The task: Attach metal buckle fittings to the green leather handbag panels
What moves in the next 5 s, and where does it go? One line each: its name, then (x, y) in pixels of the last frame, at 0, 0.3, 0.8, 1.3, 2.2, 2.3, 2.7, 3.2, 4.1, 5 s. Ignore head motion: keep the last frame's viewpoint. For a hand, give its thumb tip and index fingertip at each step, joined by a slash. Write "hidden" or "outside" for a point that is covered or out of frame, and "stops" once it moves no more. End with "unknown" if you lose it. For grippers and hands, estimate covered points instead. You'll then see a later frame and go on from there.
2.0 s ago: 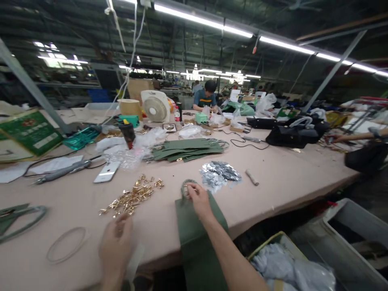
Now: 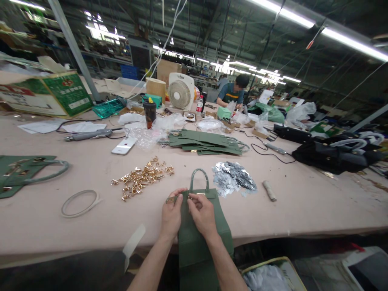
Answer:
green leather handbag panel: (200, 241) (199, 241) (202, 234) (198, 238) (198, 223) (198, 227) (203, 238) (203, 236) (206, 234) (209, 236)
gold buckle fitting: (188, 196) (186, 196) (184, 199) (182, 202) (184, 202) (184, 202) (184, 202) hidden hidden hidden
gold buckle fitting: hidden hidden hidden hidden (168, 172) (181, 178) (210, 201) (218, 206) (215, 195) (217, 196)
left hand: (183, 195)/(183, 190) (182, 195)/(184, 191) (181, 196)/(184, 192) (175, 201)/(177, 201) (175, 199)/(177, 202) (176, 199)/(177, 202) (178, 197)/(178, 197) (198, 194)/(202, 193) (212, 195)/(219, 193) (211, 198)/(214, 188)
right hand: (190, 200)/(188, 196) (188, 201)/(186, 197) (184, 200)/(185, 200) (175, 182)/(173, 180) (170, 172)/(172, 171) (181, 179)/(182, 177) (213, 203)/(210, 201) (222, 209)/(217, 207) (216, 195)/(214, 196) (219, 193)/(218, 195)

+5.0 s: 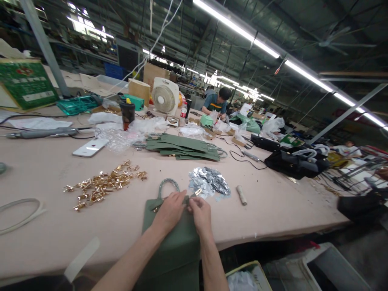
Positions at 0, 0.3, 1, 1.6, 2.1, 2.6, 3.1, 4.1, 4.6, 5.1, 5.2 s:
green leather handbag panel: (175, 247) (173, 246) (170, 248) (166, 248) (164, 247) (165, 248) (165, 237) (162, 232) (156, 236) (147, 242) (136, 251)
gold buckle fitting: (189, 202) (189, 201) (186, 202) (184, 205) (183, 205) (182, 205) (182, 207) (183, 210) stops
gold buckle fitting: hidden hidden hidden hidden hidden hidden hidden hidden (142, 195) (120, 230) (117, 229)
left hand: (183, 204)/(186, 193) (185, 212)/(177, 196) (186, 215)/(175, 194) (184, 216)/(176, 198) (178, 208)/(176, 201) (179, 196)/(177, 202) (166, 209)/(172, 201) (137, 188)/(141, 176) (137, 200)/(138, 200) (104, 242)/(108, 220) (54, 233)/(63, 214)
right hand: (190, 199)/(190, 201) (190, 200)/(190, 201) (187, 203)/(187, 204) (186, 206)/(185, 207) (185, 207)/(184, 208) (184, 208)/(183, 206) (183, 208)/(197, 195) (185, 207)/(197, 199) unknown

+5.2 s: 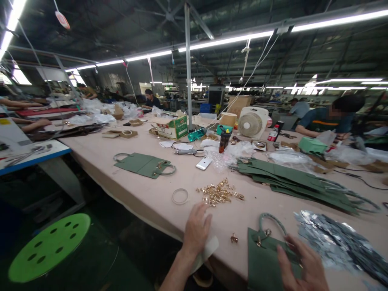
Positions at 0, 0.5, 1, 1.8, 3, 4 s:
green leather handbag panel: (270, 270) (288, 286) stops
thin tape roll: (180, 196) (190, 204) (207, 213) (210, 241) (181, 194) (185, 194)
gold buckle fitting: (234, 238) (234, 238) (234, 238) (234, 238) (234, 238) (271, 239)
left hand: (208, 215)/(210, 205) (191, 215)/(194, 213) (209, 230)/(214, 228) (222, 260)/(231, 257) (198, 203)/(195, 195) (273, 241)/(275, 240)
right hand: (280, 249)/(288, 236) (220, 231)/(217, 218) (221, 229)/(219, 232) (236, 265)/(231, 258) (275, 244)/(271, 243) (284, 242)/(280, 242)

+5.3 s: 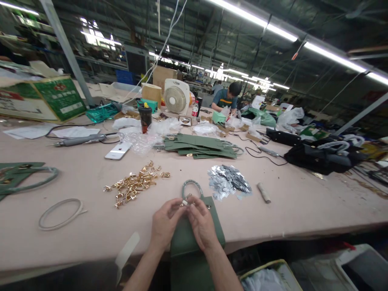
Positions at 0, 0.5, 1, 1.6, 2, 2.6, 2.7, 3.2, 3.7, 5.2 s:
gold buckle fitting: (185, 204) (185, 207) (186, 210) (194, 205) (188, 207) (191, 208) (191, 209) (192, 213) (195, 214) (199, 209)
left hand: (184, 208)/(182, 201) (186, 212)/(183, 201) (187, 214)/(186, 209) (189, 215)/(190, 200) (187, 212)/(189, 201) (186, 213)/(191, 203) (187, 214)/(190, 204) (189, 214)/(191, 209) (189, 218)/(195, 211) (190, 218)/(182, 206)
right hand: (192, 207)/(192, 199) (191, 209)/(185, 204) (189, 209)/(185, 208) (200, 201)/(195, 206) (192, 207)/(188, 208) (194, 211)/(191, 210) (195, 211)/(193, 212) (197, 216)/(194, 217) (199, 210)/(195, 218) (199, 210)/(198, 207)

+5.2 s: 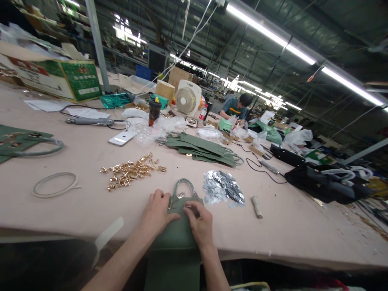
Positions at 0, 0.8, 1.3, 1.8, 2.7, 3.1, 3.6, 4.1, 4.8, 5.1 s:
left hand: (177, 215)/(171, 201) (183, 197)/(181, 195) (181, 200)/(182, 199) (181, 198)/(181, 199) (184, 200)/(184, 203) stops
right hand: (187, 208)/(187, 205) (194, 205)/(194, 201) (194, 206)/(192, 202) (194, 206)/(189, 202) (190, 208)/(185, 202) (192, 209)/(186, 203) (193, 209)/(187, 203) (193, 210)/(185, 205) stops

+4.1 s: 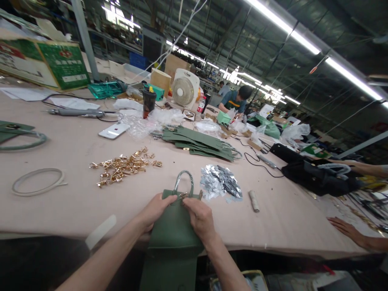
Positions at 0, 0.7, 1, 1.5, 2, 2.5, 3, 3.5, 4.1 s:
green leather handbag panel: (173, 238) (171, 239) (171, 239) (171, 238) (169, 239) (172, 234) (199, 227) (210, 234) (261, 274)
gold buckle fitting: (169, 203) (169, 204) (169, 204) (169, 204) (168, 204) (169, 199) (193, 206) (202, 214) hidden
left hand: (180, 198)/(181, 201) (180, 196)/(180, 200) (180, 197)/(182, 199) (179, 196)/(180, 198) (178, 198)/(180, 199) (176, 214)/(179, 195) (171, 210)/(186, 191) (194, 219)/(188, 188) (215, 230)/(180, 177)
right hand: (189, 206)/(181, 201) (186, 204)/(180, 201) (186, 206)/(180, 201) (188, 205)/(180, 201) (188, 206)/(180, 201) (189, 208)/(186, 195) (188, 226)/(204, 201) (200, 249)/(222, 209) (322, 256)/(283, 213)

